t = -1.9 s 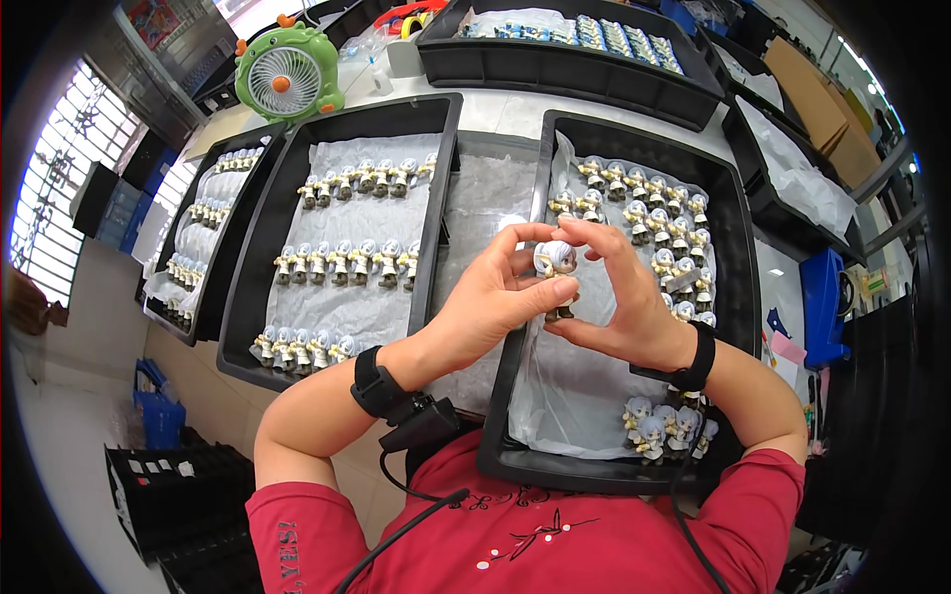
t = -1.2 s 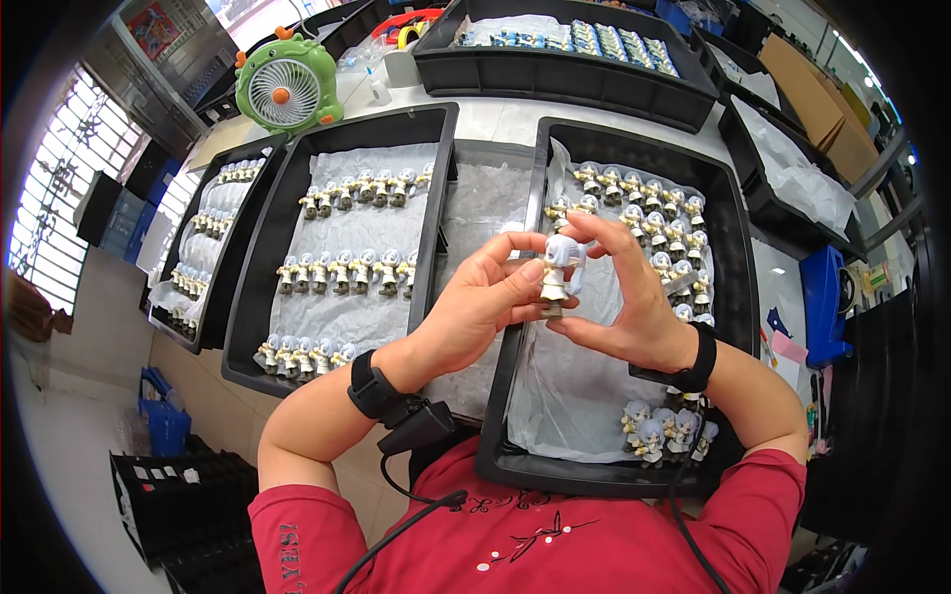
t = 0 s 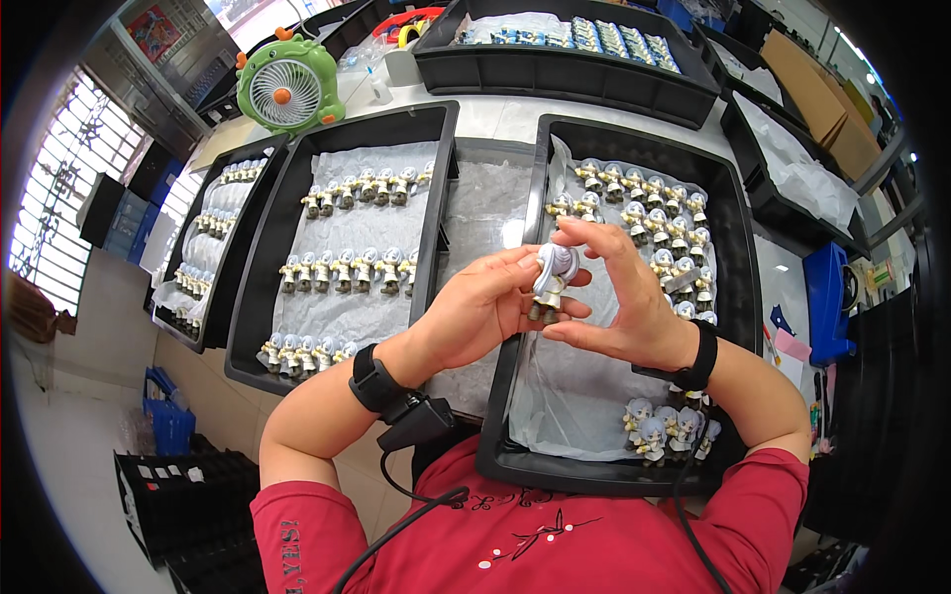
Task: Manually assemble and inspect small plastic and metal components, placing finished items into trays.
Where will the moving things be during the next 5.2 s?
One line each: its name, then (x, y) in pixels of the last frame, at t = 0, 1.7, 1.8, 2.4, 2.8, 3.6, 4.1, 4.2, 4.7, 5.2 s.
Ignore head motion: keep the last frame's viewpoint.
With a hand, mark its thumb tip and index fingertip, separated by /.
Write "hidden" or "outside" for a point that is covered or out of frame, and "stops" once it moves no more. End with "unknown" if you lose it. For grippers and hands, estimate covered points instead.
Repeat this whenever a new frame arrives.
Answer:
white-haired figurine: (551, 281) (357, 292) (369, 321) (385, 343) (391, 354) hidden hidden hidden hidden hidden
white-haired figurine: (636, 413) (636, 413) (636, 413) (636, 413) (636, 413) (620, 403) (610, 396) (609, 401) (562, 292) (553, 273)
left hand: (532, 248)/(576, 251) (367, 312)/(362, 287) (379, 345)/(371, 311) (385, 359)/(386, 330) (393, 388)/(393, 341) (547, 332)/(554, 296) (543, 303)/(556, 293) (545, 304)/(556, 295) (543, 249)/(574, 244) (540, 257)/(564, 221)

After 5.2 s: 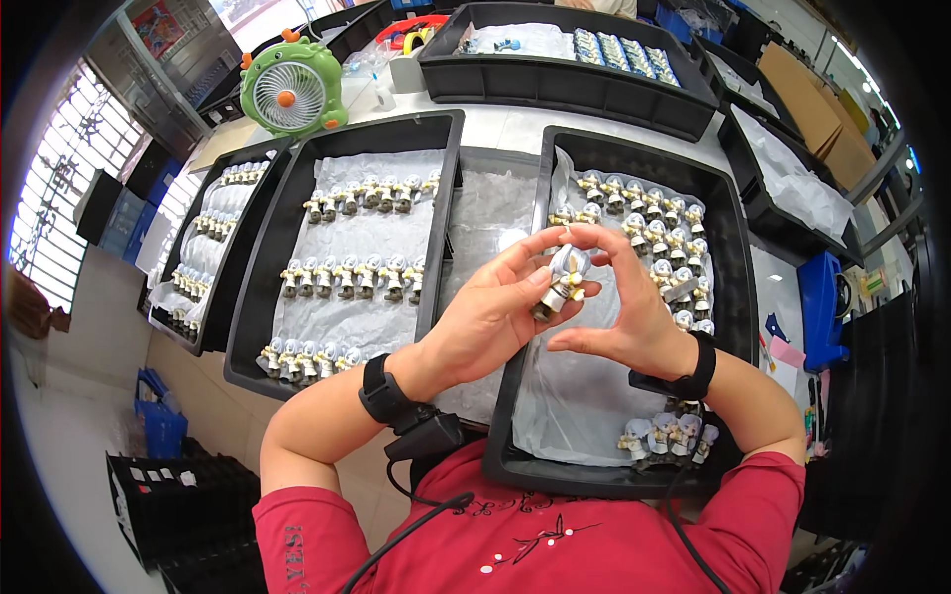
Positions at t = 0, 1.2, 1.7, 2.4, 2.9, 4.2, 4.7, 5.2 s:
white-haired figurine: (562, 281) (559, 275) (567, 272) (565, 291) (562, 286) (549, 292) (357, 298) (406, 335)
left hand: (549, 265)/(570, 231) (559, 284)/(554, 233) (546, 274)/(550, 231) (549, 282)/(558, 249) (541, 266)/(572, 252) (559, 273)/(576, 247) (387, 294)/(383, 265) (422, 349)/(424, 316)
right hand: (555, 345)/(575, 232) (564, 324)/(575, 234) (567, 323)/(581, 231) (560, 336)/(566, 248) (555, 341)/(572, 236) (571, 332)/(578, 242) (588, 294)/(598, 210) (590, 289)/(587, 230)

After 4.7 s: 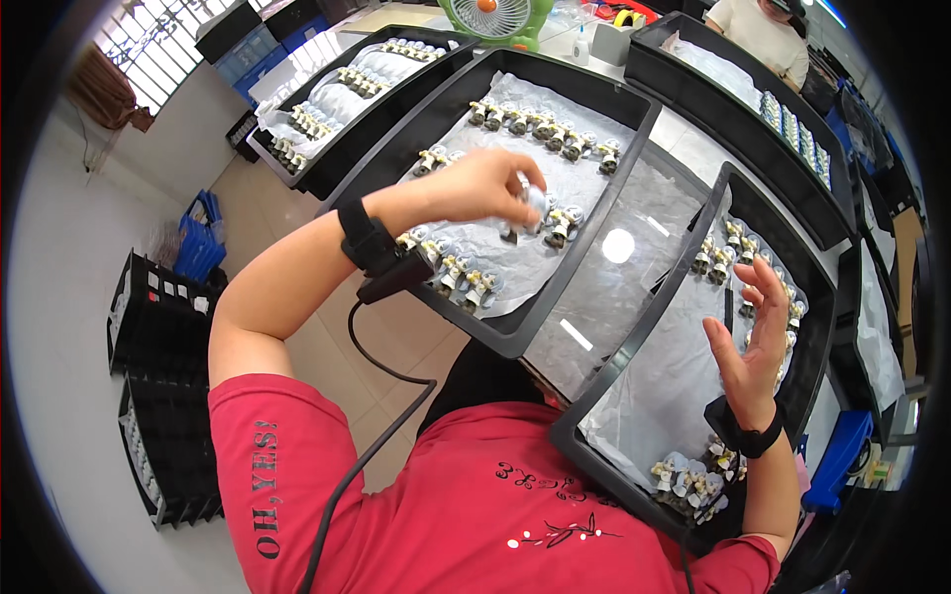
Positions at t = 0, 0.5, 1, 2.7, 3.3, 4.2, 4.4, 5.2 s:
white-haired figurine: (525, 208) (538, 267) (544, 261) hidden hidden hidden hidden hidden
white-haired figurine: (669, 474) (669, 474) (669, 474) (670, 453) (698, 317) (703, 307) stops
left hand: (540, 221)/(544, 194) (532, 290)/(546, 261) (530, 276)/(547, 248) (686, 327)/(688, 322) (701, 309)/(707, 287) (705, 300)/(706, 276) (709, 302)/(703, 276) (713, 308)/(711, 264)
right hand: (712, 322)/(760, 259) (713, 319)/(741, 269) (717, 322)/(734, 282) (673, 463)/(677, 431) (697, 334)/(716, 294) (675, 348)/(721, 273) (674, 347)/(719, 275) (681, 348)/(733, 275)

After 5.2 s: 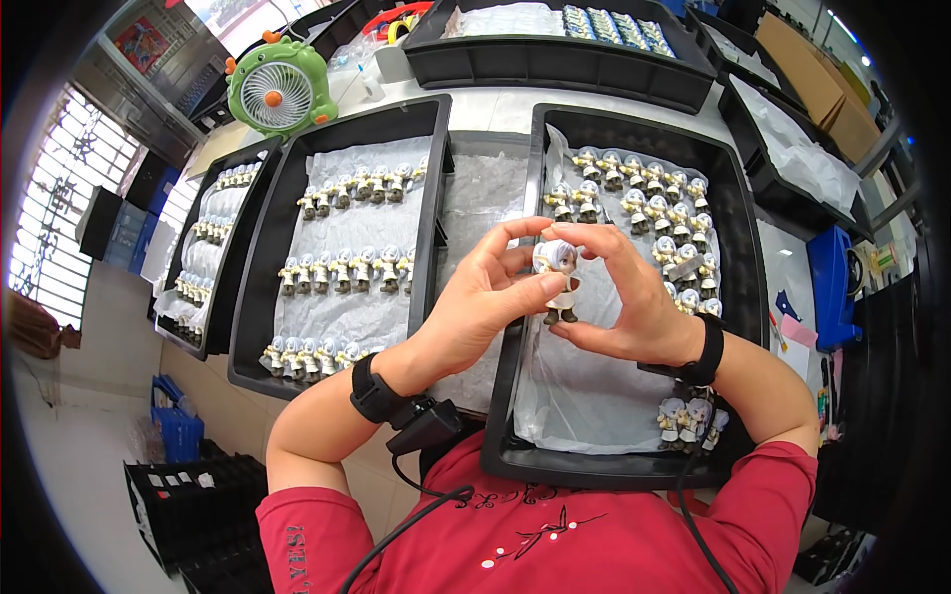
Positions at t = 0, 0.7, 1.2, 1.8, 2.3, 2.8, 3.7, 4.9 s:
left hand: (559, 275)/(550, 224) (543, 264)/(549, 223) (541, 261)/(550, 222) (541, 257)/(558, 220) (542, 259)/(564, 220) (542, 261)/(557, 221) (548, 266)/(559, 228) (551, 270)/(560, 231)

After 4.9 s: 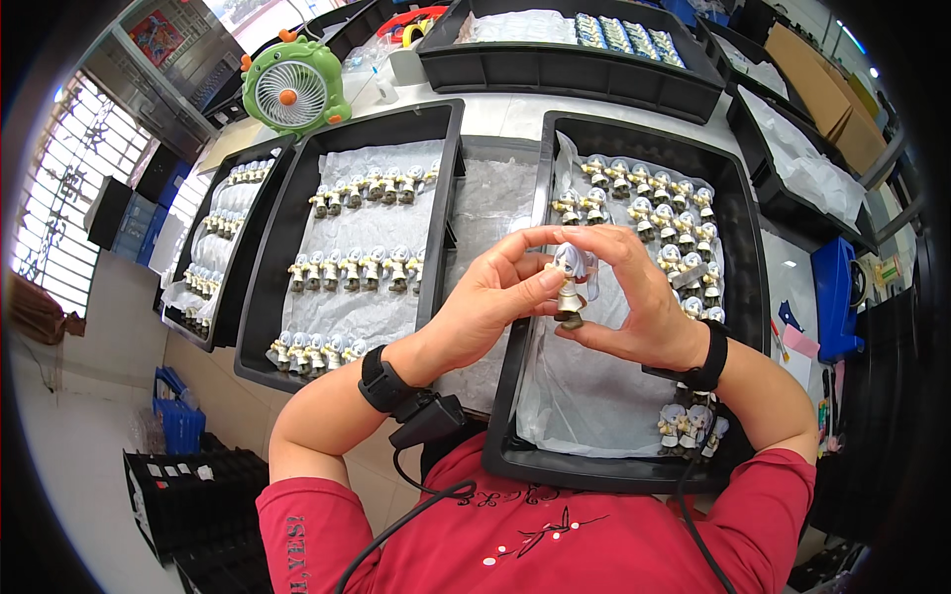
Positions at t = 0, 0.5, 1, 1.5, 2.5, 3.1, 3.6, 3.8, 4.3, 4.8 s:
white-haired figurine: (571, 282) (571, 281) (569, 280) (563, 287) (558, 289) (559, 286) (565, 282) (567, 275) (467, 178) (549, 380)
left hand: (557, 273)/(567, 236) (555, 274)/(566, 234) (548, 259)/(565, 231) (560, 274)/(560, 228) (532, 272)/(580, 237) (544, 268)/(580, 234) (572, 258)/(591, 233) (573, 253)/(587, 228) (464, 161)/(484, 133) (567, 376)/(580, 352)
right hand: (571, 326)/(570, 239) (573, 322)/(574, 230) (572, 324)/(573, 224) (567, 328)/(564, 235) (565, 336)/(563, 234) (571, 335)/(571, 231) (593, 320)/(594, 218) (595, 318)/(601, 214) (604, 267)/(615, 184) (617, 300)/(602, 253)

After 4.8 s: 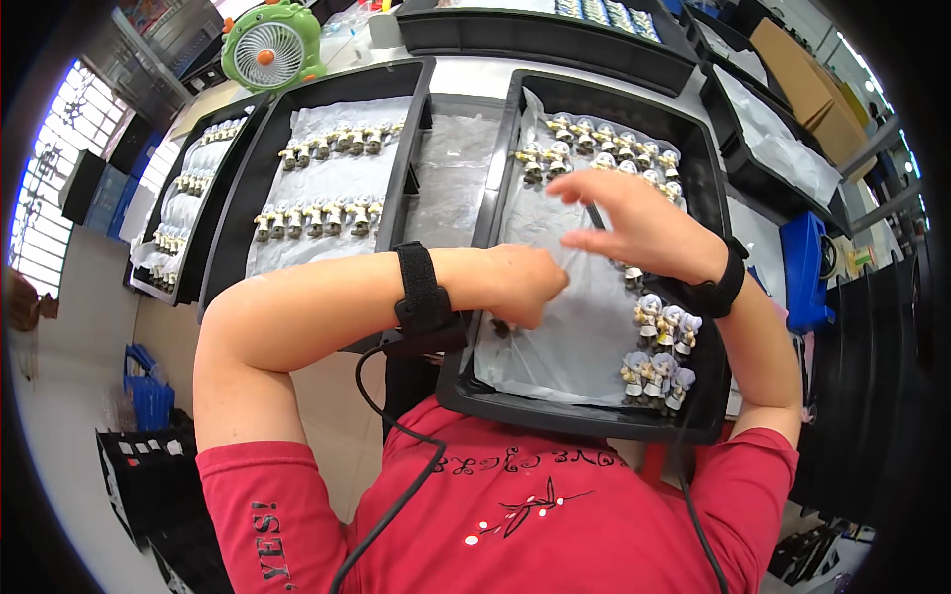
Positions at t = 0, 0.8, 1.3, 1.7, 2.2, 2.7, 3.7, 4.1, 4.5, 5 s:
white-haired figurine: (632, 275) (635, 247) (544, 183) (538, 191) (536, 194) (523, 200) (535, 205) (547, 204) (564, 255) (549, 308)
left hand: (527, 320)/(540, 298) (576, 298)/(587, 251) (543, 213)/(545, 172) (538, 220)/(534, 178) (540, 219)/(533, 176) (545, 218)/(532, 163) (515, 199)/(548, 172) (518, 204)/(524, 190) (500, 207)/(501, 182) (497, 209)/(504, 186)
right hand: (576, 238)/(561, 193) (645, 280)/(612, 214) (548, 236)/(560, 121) (542, 243)/(552, 128) (540, 246)/(550, 136) (534, 250)/(536, 145) (531, 266)/(545, 140) (541, 250)/(535, 159) (555, 278)/(517, 205) (560, 333)/(538, 291)

